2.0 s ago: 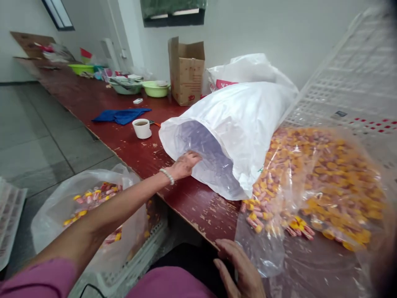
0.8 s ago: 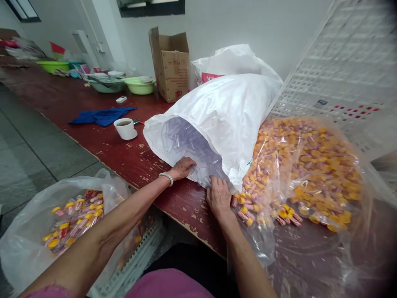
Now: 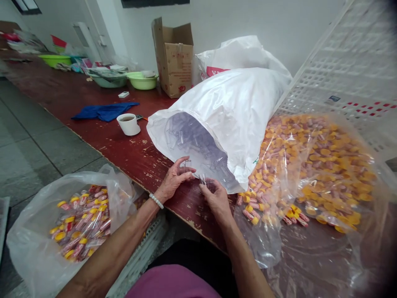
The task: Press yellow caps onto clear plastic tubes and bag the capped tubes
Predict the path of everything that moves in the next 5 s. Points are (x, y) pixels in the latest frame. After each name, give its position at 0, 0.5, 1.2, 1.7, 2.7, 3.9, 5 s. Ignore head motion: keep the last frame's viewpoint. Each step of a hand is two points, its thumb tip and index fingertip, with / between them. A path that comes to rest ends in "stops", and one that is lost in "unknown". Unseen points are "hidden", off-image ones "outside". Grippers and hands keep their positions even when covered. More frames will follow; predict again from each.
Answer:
bunch of clear plastic tubes: (197, 176) (202, 189) (206, 202) (206, 203) (210, 202) (211, 208) (235, 246)
left hand: (192, 173)/(190, 159) (201, 181)/(197, 178) (206, 208)/(212, 195) (215, 206)/(218, 194) (220, 215)/(221, 199) (224, 224)/(221, 206) (244, 269)/(248, 246)
right hand: (201, 184)/(202, 181) (204, 189)/(210, 184) (213, 201)/(213, 194) (207, 206)/(210, 193) (231, 217)/(222, 201) (300, 214)/(291, 200) (235, 268)/(248, 236)

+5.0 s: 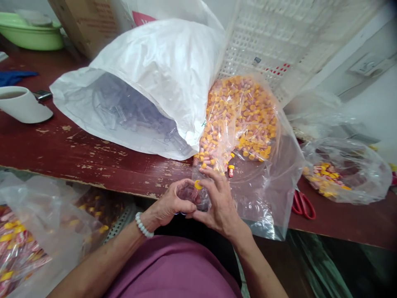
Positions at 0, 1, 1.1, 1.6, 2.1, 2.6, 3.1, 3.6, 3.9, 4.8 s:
bunch of clear plastic tubes: (189, 196) (194, 195) (193, 193) (190, 197) (189, 203) (180, 192) (190, 194) (194, 200) (192, 197) (199, 197)
yellow cap with pink insert: (198, 185) (201, 185) (201, 185) (201, 187) (200, 189) (188, 178) (201, 187) (205, 196) hidden hidden
yellow cap with pink insert: (231, 168) (222, 170) (208, 176) (195, 192) (191, 188) (180, 180) (197, 193) (200, 202) (198, 197) hidden
yellow cap with pink insert: hidden hidden hidden hidden hidden hidden (236, 168) (197, 191) (193, 188) hidden
left hand: (196, 208)/(199, 191) (203, 206)/(202, 188) (204, 207)/(204, 189) (200, 209)/(202, 194) (195, 206)/(203, 200) (191, 198)/(194, 188) (199, 206)/(201, 189) (200, 218)/(206, 199) (203, 213)/(204, 197) (204, 211)/(206, 196)
right hand: (191, 211)/(197, 185) (218, 170)/(223, 169) (202, 178)/(209, 176) (185, 207)/(192, 185) (194, 213)/(199, 184) (233, 175)/(231, 170) (236, 171)/(236, 161) (203, 203)/(202, 188) (201, 204)/(200, 187) (203, 194)/(202, 182)

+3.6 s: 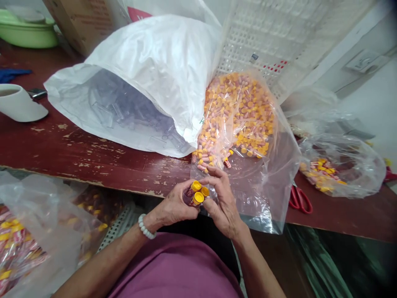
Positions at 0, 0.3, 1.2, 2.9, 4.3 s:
left hand: (199, 213)/(205, 195) (202, 208)/(203, 192) (203, 206)/(205, 192) outside (159, 132)/(169, 126)
right hand: (202, 198)/(200, 184) (200, 199)/(199, 182) (201, 189)/(201, 177) unknown

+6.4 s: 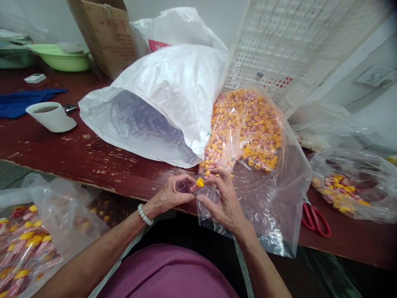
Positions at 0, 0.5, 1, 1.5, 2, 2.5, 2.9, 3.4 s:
bunch of clear plastic tubes: (185, 185) (184, 181) (193, 188) (195, 195) (186, 187) (185, 185) (185, 186) (196, 195)
yellow cap with pink insert: (200, 183) (195, 179) (204, 188) (204, 197) (194, 184) (192, 182) (193, 182) hidden
yellow cap with pink insert: hidden hidden (221, 183) (198, 190) (186, 181) (184, 179) (184, 180) (195, 193)
left hand: (196, 196)/(197, 189) (197, 192)/(193, 182) (202, 198)/(203, 191) (200, 205)/(203, 200) (194, 194)/(192, 187) (194, 193)/(191, 186) (195, 193)/(193, 186) (199, 202)/(203, 195)
right hand: (199, 195)/(205, 183) (235, 175)/(233, 173) (226, 182)/(223, 176) (209, 208)/(199, 192) (221, 179)/(220, 174) (207, 180)/(206, 176) (239, 181)/(237, 176) (200, 201)/(195, 186)

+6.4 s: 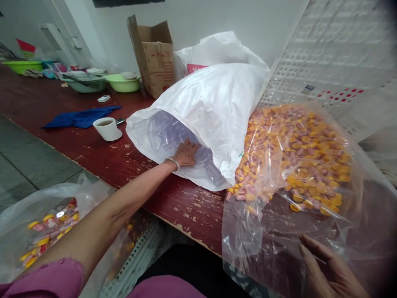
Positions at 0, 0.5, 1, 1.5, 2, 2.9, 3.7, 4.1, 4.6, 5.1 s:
bunch of clear plastic tubes: hidden hidden hidden hidden (179, 177) (176, 184) (176, 185) (161, 184) (191, 208) (195, 207)
left hand: (193, 159)/(199, 149) (197, 157)/(198, 151) (194, 162)/(195, 155) (178, 189)/(184, 178) (170, 180)/(176, 171) (174, 177)/(178, 176) (184, 195)/(189, 185) (167, 182)/(170, 173) (196, 225)/(198, 198) (209, 219)/(205, 200)

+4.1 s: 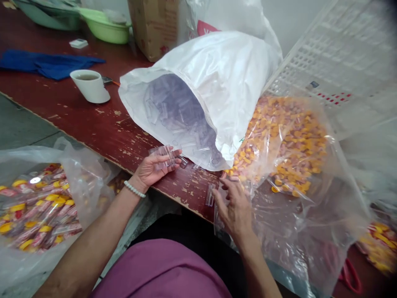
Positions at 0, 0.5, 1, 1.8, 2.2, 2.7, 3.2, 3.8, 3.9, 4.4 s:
bunch of clear plastic tubes: (164, 158) (194, 183) (198, 183) (194, 182) (196, 185) (205, 195) (218, 219) (214, 211) (214, 211) (222, 214)
yellow cap with pink insert: hidden hidden hidden hidden hidden (288, 207) (242, 226) (226, 208) (225, 205) (234, 212)
yellow cap with pink insert: hidden hidden hidden hidden hidden hidden hidden hidden (258, 213) (269, 228)
left hand: (170, 157)/(173, 148) (200, 198)/(201, 174) (211, 193)/(207, 177) (206, 190)/(202, 177) (209, 195)/(203, 180) (215, 208)/(214, 193) (223, 233)/(233, 219) (227, 230)/(223, 211) (228, 231)/(223, 211) (223, 227)/(231, 213)
right hand: (217, 190)/(220, 179) (206, 194)/(209, 179) (269, 198)/(264, 189) (275, 170)/(269, 173) (265, 184)/(264, 178) (280, 205)/(278, 195) (263, 230)/(261, 209) (257, 209)/(258, 205) (254, 213)/(257, 208) (277, 229)/(273, 221)

